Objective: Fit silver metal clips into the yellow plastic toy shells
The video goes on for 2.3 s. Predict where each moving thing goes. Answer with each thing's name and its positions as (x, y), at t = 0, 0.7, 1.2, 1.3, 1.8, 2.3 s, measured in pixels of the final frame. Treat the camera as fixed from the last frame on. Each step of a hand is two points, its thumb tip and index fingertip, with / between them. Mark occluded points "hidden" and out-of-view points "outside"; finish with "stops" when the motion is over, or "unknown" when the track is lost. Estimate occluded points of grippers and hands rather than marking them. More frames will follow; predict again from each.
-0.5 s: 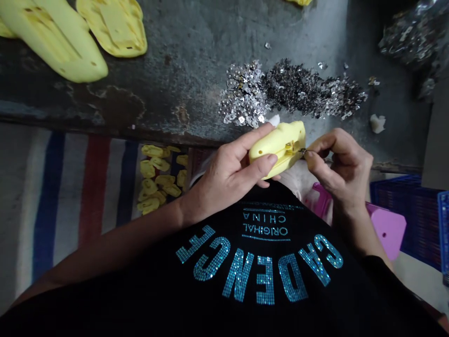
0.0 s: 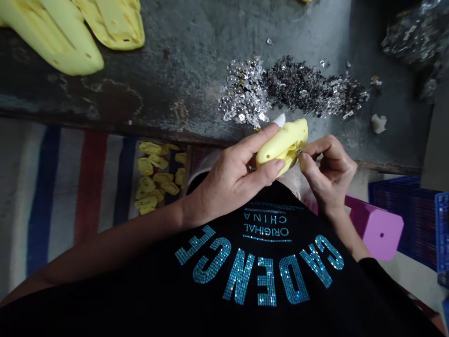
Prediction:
left hand: (284, 164)/(284, 126) (285, 169)/(291, 129) (288, 164)/(287, 125) (290, 165)/(289, 125) (292, 170)/(295, 133) (288, 167)/(287, 129)
right hand: (302, 153)/(304, 163) (298, 153)/(301, 155) (308, 155)/(315, 163) (306, 155)/(315, 162) (304, 156)/(312, 163) (305, 154)/(308, 160)

